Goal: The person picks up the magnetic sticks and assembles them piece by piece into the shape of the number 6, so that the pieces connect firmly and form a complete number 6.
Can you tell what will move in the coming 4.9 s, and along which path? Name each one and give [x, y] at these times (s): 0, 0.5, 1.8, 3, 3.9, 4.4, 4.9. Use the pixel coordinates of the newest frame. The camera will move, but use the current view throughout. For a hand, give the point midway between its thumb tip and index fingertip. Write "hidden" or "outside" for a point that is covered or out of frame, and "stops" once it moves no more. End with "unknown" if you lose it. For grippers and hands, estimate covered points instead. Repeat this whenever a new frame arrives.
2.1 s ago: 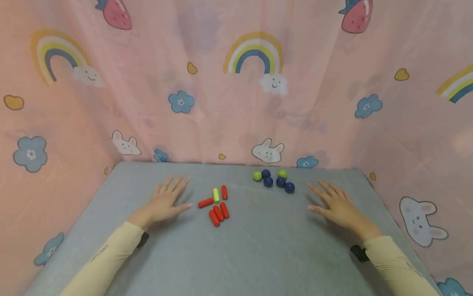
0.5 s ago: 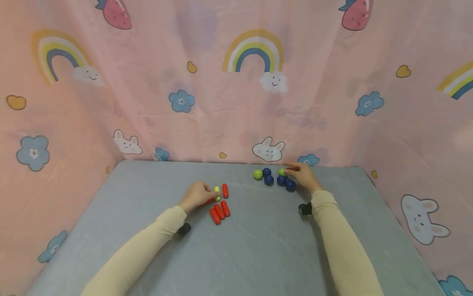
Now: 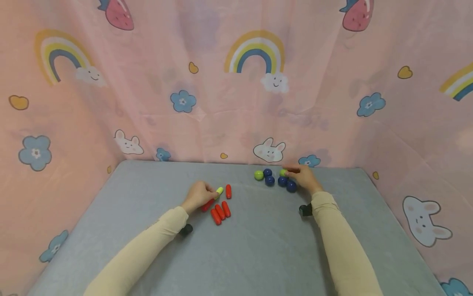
lime green magnetic stick: [218, 192] [218, 192] [229, 184] [255, 197] [263, 204] stops
lime green magnetic ball: [284, 173] [284, 173] [289, 172] [283, 196] [280, 204] [279, 206] [278, 208]
left hand: [223, 195] [224, 194] [236, 186] [261, 197] [270, 204] stops
right hand: [290, 169] [291, 169] [296, 168] [290, 193] [286, 202] stops

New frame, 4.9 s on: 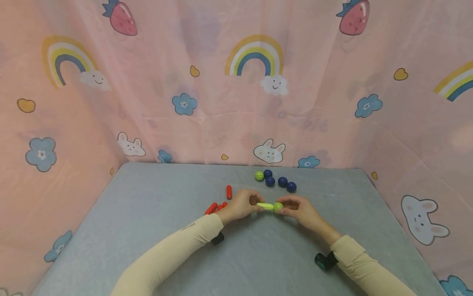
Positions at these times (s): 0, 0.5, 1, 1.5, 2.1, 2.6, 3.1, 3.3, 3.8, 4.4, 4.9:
lime green magnetic ball: [259, 176] [259, 176] [259, 176] [259, 176] [260, 175] [259, 175] [255, 175] [254, 178] [250, 191] [247, 204] [250, 208]
left hand: [271, 206] [267, 191] [266, 174] [266, 174] [266, 174] [266, 174] [261, 175] [261, 176] [258, 192] [255, 204] [257, 209]

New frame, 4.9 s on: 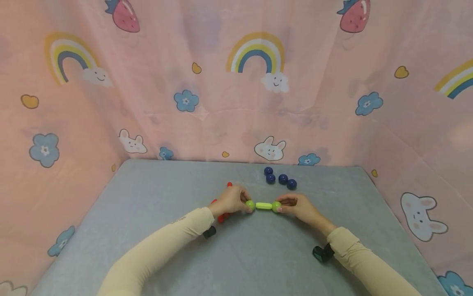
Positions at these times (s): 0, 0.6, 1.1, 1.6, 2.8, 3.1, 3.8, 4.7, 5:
red magnetic stick: [230, 186] [230, 186] [230, 186] [230, 186] [231, 189] [230, 189] [232, 187] [241, 200] [246, 213]
left hand: [258, 206] [258, 206] [257, 204] [240, 188] [238, 187] [238, 188] [239, 187] [249, 199] [253, 212]

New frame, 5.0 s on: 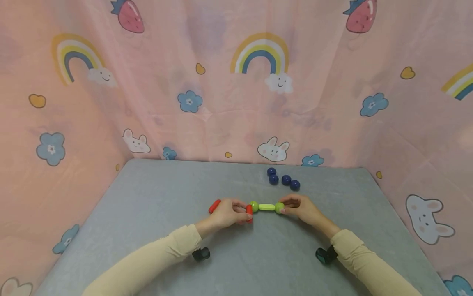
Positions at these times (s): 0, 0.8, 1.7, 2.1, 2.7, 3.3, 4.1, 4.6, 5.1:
right hand: [285, 205] [285, 205] [284, 205] [285, 205] [286, 203] [300, 182] [300, 181] [300, 181] [303, 183]

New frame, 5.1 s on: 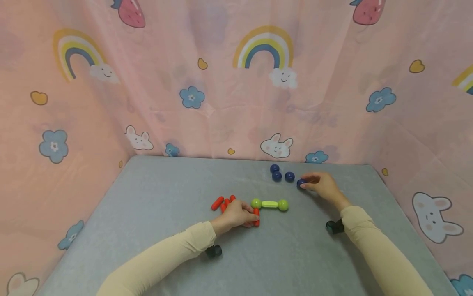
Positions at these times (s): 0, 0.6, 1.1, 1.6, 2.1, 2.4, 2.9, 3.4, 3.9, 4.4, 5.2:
dark blue magnetic ball: [302, 184] [301, 192] [289, 207] [272, 224] [260, 233] stops
left hand: [263, 216] [263, 216] [263, 216] [264, 215] [264, 215] [264, 216] [264, 215] [264, 215] [257, 211] [231, 194] [226, 199]
right hand: [307, 181] [306, 189] [294, 204] [278, 222] [266, 229] stops

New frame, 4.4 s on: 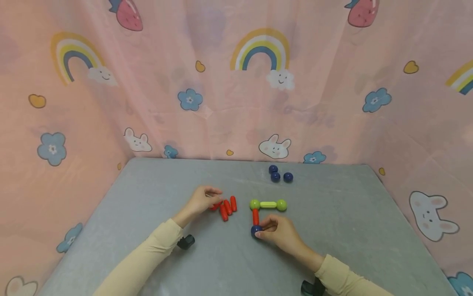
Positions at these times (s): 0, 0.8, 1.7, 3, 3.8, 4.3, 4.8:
red magnetic stick: [216, 206] [217, 204] [217, 204] [231, 220] [252, 248] [255, 248] [257, 248]
left hand: [229, 195] [225, 200] [225, 201] [240, 219] [260, 245] [263, 245] [265, 245]

